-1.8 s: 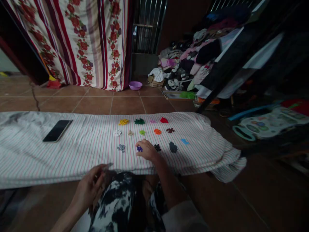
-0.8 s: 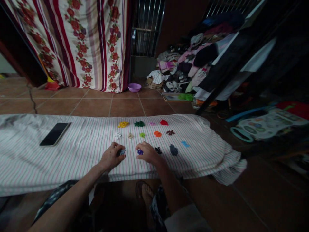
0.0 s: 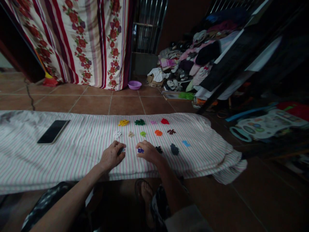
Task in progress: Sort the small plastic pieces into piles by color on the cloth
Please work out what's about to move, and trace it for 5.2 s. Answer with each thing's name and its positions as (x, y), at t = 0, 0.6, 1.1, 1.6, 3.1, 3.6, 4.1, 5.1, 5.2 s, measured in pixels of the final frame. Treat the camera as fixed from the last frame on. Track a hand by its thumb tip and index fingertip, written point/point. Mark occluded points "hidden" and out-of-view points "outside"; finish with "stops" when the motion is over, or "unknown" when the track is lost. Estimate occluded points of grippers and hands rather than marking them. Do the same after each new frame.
left hand: (123, 152)/(125, 147) (123, 151)/(123, 149) (124, 151)/(124, 149) (123, 154)/(125, 148) (124, 151)/(125, 149) (124, 151)/(124, 148) (115, 154)/(115, 148) (77, 210)/(86, 202) (83, 207)/(92, 201)
right hand: (139, 155)/(137, 150) (139, 155)/(137, 150) (139, 156)/(137, 150) (141, 156)/(138, 150) (138, 154)/(137, 153) (139, 150)/(136, 149) (168, 145)/(163, 141) (155, 153)/(158, 144) (156, 154)/(158, 144)

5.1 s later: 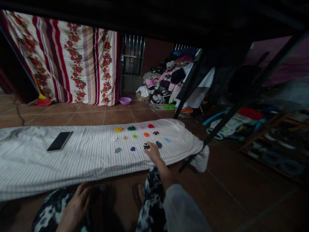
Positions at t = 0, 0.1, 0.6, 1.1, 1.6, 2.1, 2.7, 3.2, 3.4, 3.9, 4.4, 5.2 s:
left hand: (89, 193)/(94, 189) (93, 190)/(99, 188) (98, 187)/(102, 186) (99, 186)/(104, 185) (100, 187)/(104, 186) (100, 187)/(105, 186) (100, 186)/(105, 185) (101, 189)/(106, 186) (102, 190)/(107, 187) stops
right hand: (145, 150)/(147, 143) (146, 150)/(147, 143) (146, 150)/(147, 143) (146, 150)/(146, 143) (144, 149)/(143, 144) (143, 149)/(143, 146) (153, 145)/(150, 142) (169, 145)/(166, 140) (167, 143)/(164, 138) (167, 144)/(162, 141) (165, 143)/(163, 141) (167, 140)/(165, 140)

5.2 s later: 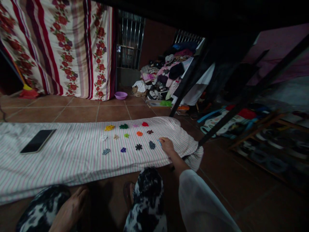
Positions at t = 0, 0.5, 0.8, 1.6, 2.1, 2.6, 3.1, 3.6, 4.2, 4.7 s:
left hand: (85, 199)/(91, 193) (85, 198)/(91, 194) (84, 198)/(91, 194) (85, 195)/(89, 198) (89, 178)/(95, 175) (108, 153)/(112, 150) (111, 151)/(112, 153) (108, 152)/(108, 153) (104, 156)/(105, 146) (105, 154)/(109, 146)
right hand: (161, 140)/(159, 140) (163, 147)/(160, 146) (164, 148)/(160, 146) (137, 148)/(133, 146) (119, 149)/(118, 147) (119, 149)/(118, 148) (120, 149)/(119, 148) (119, 150)/(119, 147) (121, 149)/(121, 144) (116, 149)/(114, 147)

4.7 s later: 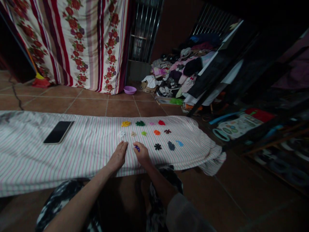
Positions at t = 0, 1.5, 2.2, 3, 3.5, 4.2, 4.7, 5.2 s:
black plastic pieces: (158, 147) hidden (150, 146) (151, 146) (152, 146) (154, 149) stops
dark gray plastic pieces: (171, 146) (171, 146) (171, 146) (171, 146) (171, 146) (171, 144) (165, 145) (165, 145)
right hand: (135, 148)/(132, 145) (151, 147)/(148, 147) (150, 147)/(147, 147) (150, 145)/(148, 146) (151, 145)/(149, 141) (167, 143)/(167, 141) (164, 144)/(161, 145) (162, 143)/(159, 143)

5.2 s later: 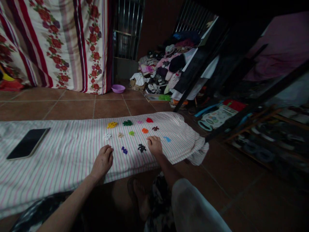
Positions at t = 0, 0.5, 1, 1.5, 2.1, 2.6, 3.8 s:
left hand: (111, 153)/(114, 151) (113, 153)/(114, 151) (113, 153)/(114, 151) (112, 152)/(113, 150) (112, 151)/(114, 149) (108, 152)/(109, 145) (107, 156)/(109, 149)
right hand: (150, 141)/(147, 141) (166, 135)/(164, 135) (164, 136)/(164, 137) (163, 138)/(161, 139) (162, 136)/(161, 138) (161, 132)/(159, 130) (113, 148)/(108, 148)

